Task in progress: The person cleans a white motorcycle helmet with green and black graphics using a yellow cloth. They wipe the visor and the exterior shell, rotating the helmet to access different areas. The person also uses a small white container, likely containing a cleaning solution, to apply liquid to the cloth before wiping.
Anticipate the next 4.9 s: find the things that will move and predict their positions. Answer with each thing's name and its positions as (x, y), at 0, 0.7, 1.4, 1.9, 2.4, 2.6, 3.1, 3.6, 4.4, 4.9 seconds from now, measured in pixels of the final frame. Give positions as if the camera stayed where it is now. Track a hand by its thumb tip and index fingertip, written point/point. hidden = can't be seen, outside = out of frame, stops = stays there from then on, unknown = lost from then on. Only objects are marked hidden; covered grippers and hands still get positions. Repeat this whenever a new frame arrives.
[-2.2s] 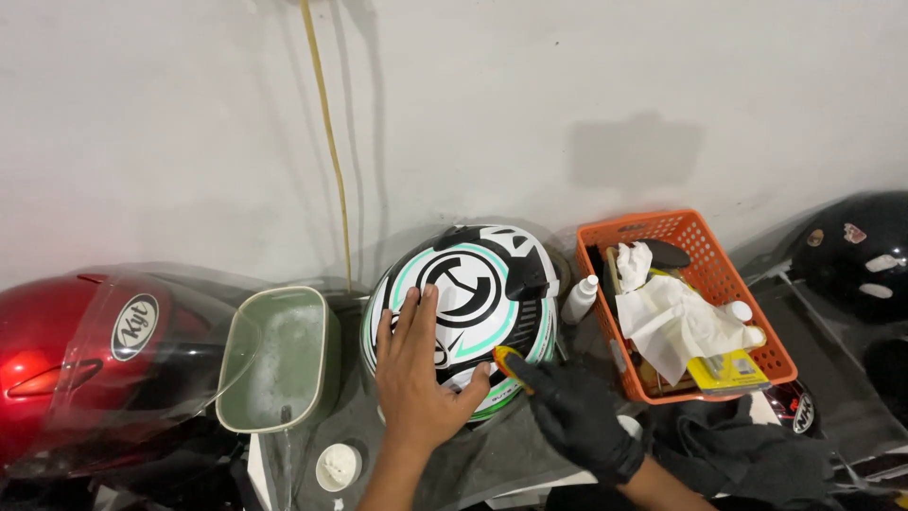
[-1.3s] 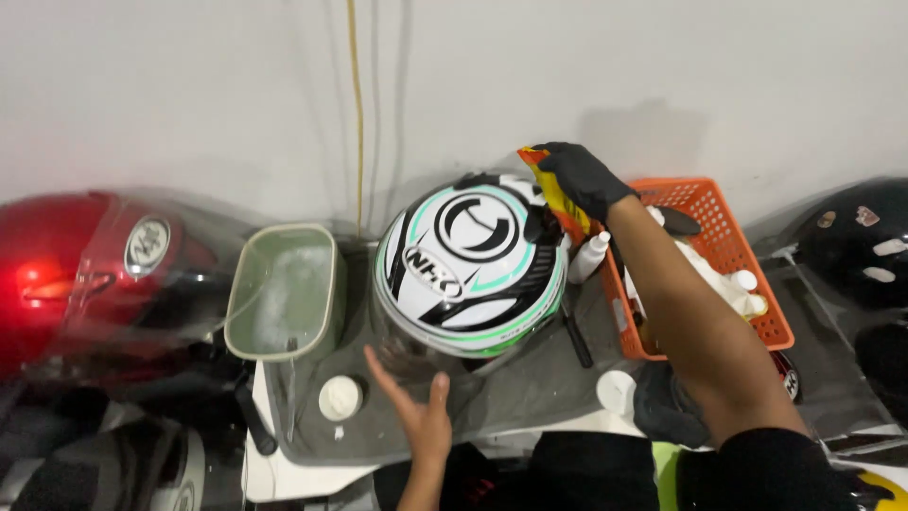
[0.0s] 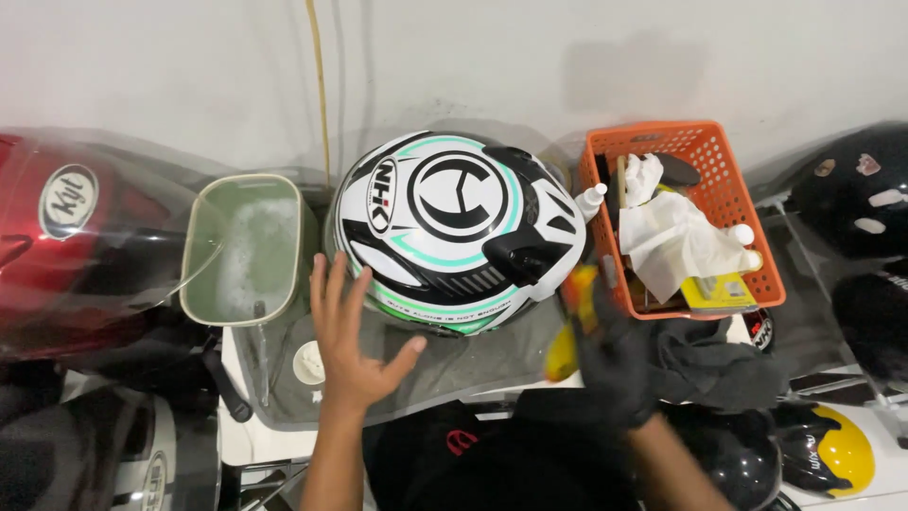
yellow and orange cloth: (570, 324) (507, 319) (533, 322) (537, 319) (530, 318) (534, 320) (536, 314) (501, 267) (487, 270) (498, 276)
left hand: (426, 335)/(366, 265) (479, 252)/(421, 176) (486, 226)/(426, 162) (490, 227)/(426, 160) (490, 228)/(424, 161) (489, 228)/(426, 162) (469, 217)/(428, 160) (460, 212)/(427, 159) (472, 221)/(428, 161) (464, 219)/(427, 161)
right hand: (577, 318)/(591, 281) (522, 341)/(512, 311) (550, 338)/(535, 312) (556, 331)/(541, 307) (548, 327)/(537, 301) (550, 330)/(538, 306) (548, 323)/(542, 300) (537, 288)/(503, 254) (515, 293)/(497, 253) (531, 305)/(501, 266)

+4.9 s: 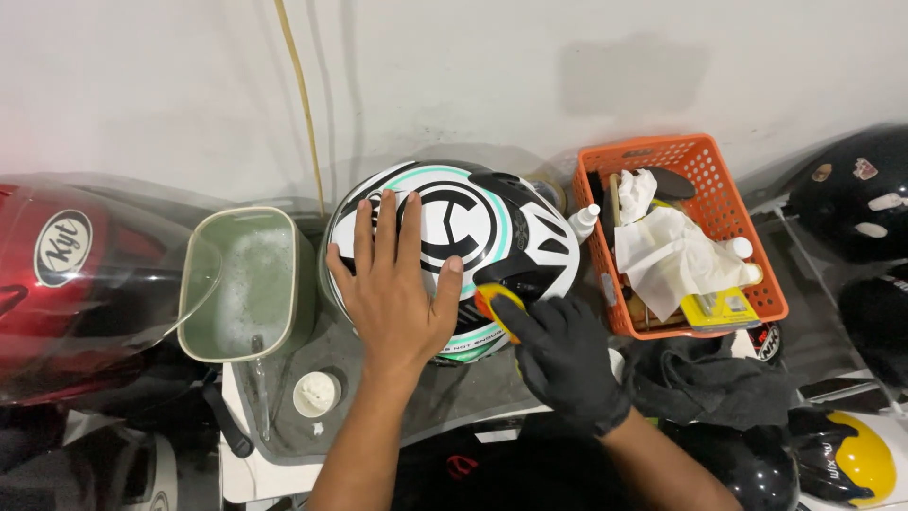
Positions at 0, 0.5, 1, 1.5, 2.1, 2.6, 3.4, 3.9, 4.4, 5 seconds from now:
yellow and orange cloth: (494, 304) (493, 292) (523, 299) (563, 286) (540, 290) (535, 292) (543, 322) (542, 311) (537, 316) (533, 296)
right hand: (529, 332)/(496, 295) (525, 316)/(496, 281) (556, 310)/(519, 292) (575, 295)/(560, 251) (552, 306)/(543, 264) (549, 310)/(540, 270) (554, 332)/(553, 291) (558, 329)/(544, 287) (548, 328)/(536, 295) (559, 304)/(532, 281)

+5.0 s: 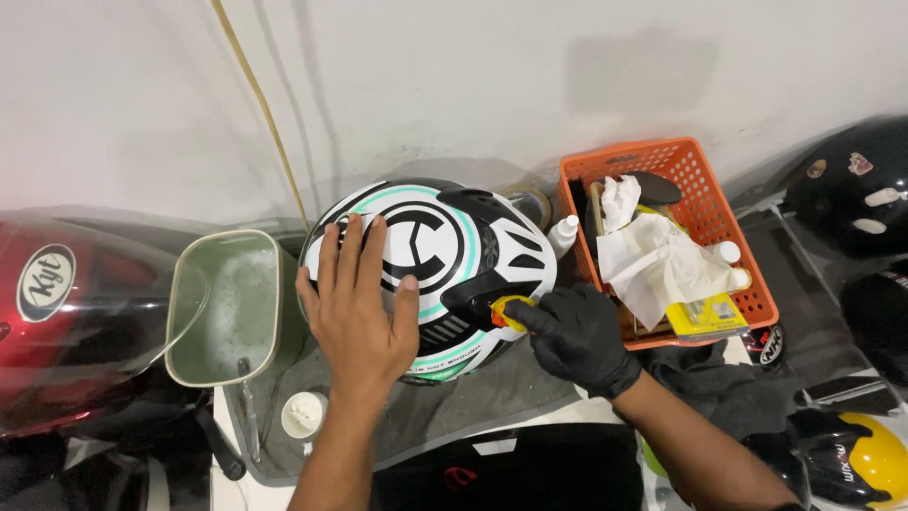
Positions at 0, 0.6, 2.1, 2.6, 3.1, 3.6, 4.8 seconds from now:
yellow and orange cloth: (508, 312) (493, 315) (533, 341) (551, 321) (555, 319) (548, 382) (519, 392)
left hand: (411, 275)/(383, 222) (417, 278)/(383, 224) (394, 275)/(371, 227) (368, 282)/(352, 235) (372, 317)/(308, 255) (320, 245)/(346, 200) (328, 322)/(333, 283)
right hand: (536, 318)/(506, 298) (519, 349)/(490, 303) (545, 337)/(542, 303) (564, 304)/(575, 272) (564, 296)/(580, 261) (545, 392)/(558, 366) (528, 409)/(536, 377)

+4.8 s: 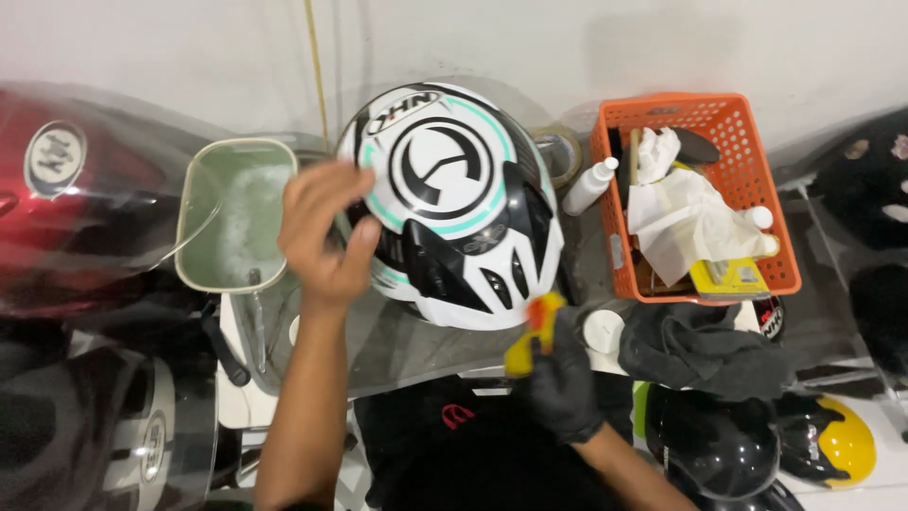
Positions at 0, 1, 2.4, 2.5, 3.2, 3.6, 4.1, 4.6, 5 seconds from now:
yellow and orange cloth: (532, 335) (528, 400) (526, 413) (537, 409) (554, 304) (542, 290) (527, 257) (527, 271) (544, 316)
small white jar of paste: (297, 331) (322, 351) (397, 363) (394, 364) (311, 339) (306, 331) stops
left hand: (368, 222)/(373, 186) (353, 354)/(294, 325) (422, 372)/(393, 331) (421, 374)/(389, 335) (353, 341)/(295, 306) (428, 300)/(398, 215) (425, 241)/(405, 152) stops
right hand: (539, 353)/(551, 322) (532, 392)/(525, 389) (519, 385)/(494, 385) (539, 380)/(527, 390) (569, 316)/(556, 280) (564, 312)/(545, 275) (545, 284)/(527, 239) (547, 299)/(532, 256) (558, 342)/(542, 300)

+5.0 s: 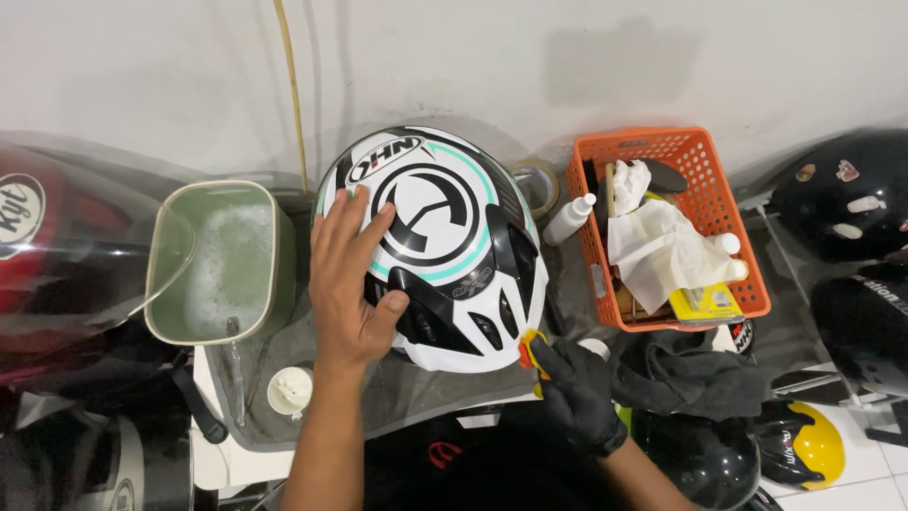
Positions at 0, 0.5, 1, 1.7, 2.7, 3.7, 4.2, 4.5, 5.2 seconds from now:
yellow and orange cloth: (532, 352) (513, 303) (517, 317) (526, 361) (506, 369) (510, 346) (494, 331) (507, 339) (494, 319)
right hand: (548, 378)/(530, 337) (536, 337)/(513, 291) (538, 344)/(522, 304) (543, 392)/(528, 349) (530, 393)/(517, 350) (537, 378)/(511, 335) (524, 363)/(494, 321) (538, 365)/(506, 329) (522, 349)/(483, 309)

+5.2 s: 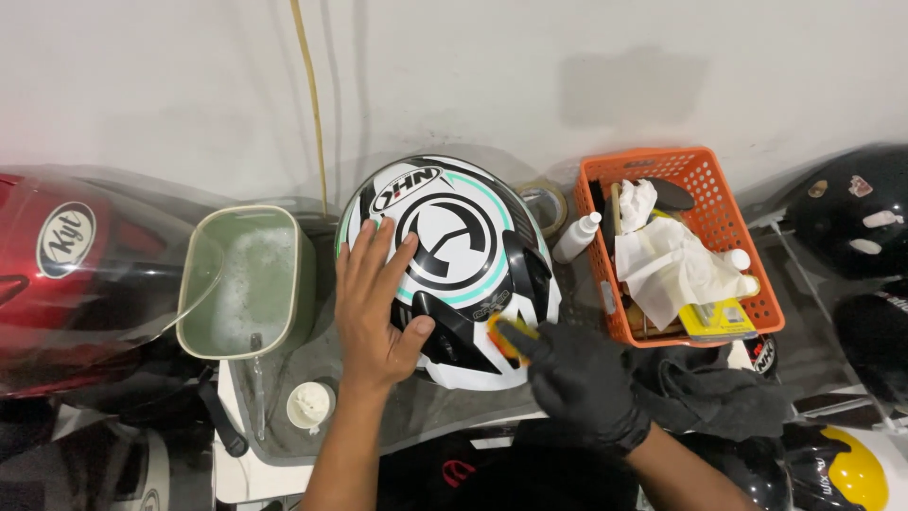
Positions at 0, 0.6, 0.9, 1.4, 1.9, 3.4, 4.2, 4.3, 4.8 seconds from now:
yellow and orange cloth: (506, 334) (495, 324) (515, 379) (488, 352) (543, 379) (532, 385) (541, 381) (527, 392) (509, 404)
right hand: (534, 364)/(495, 323) (529, 345)/(489, 311) (546, 401)/(507, 369) (521, 389)/(485, 345) (555, 394)/(542, 369) (564, 405)/(532, 370) (552, 395)/(542, 364) (540, 407)/(527, 378) (526, 413)/(511, 392)

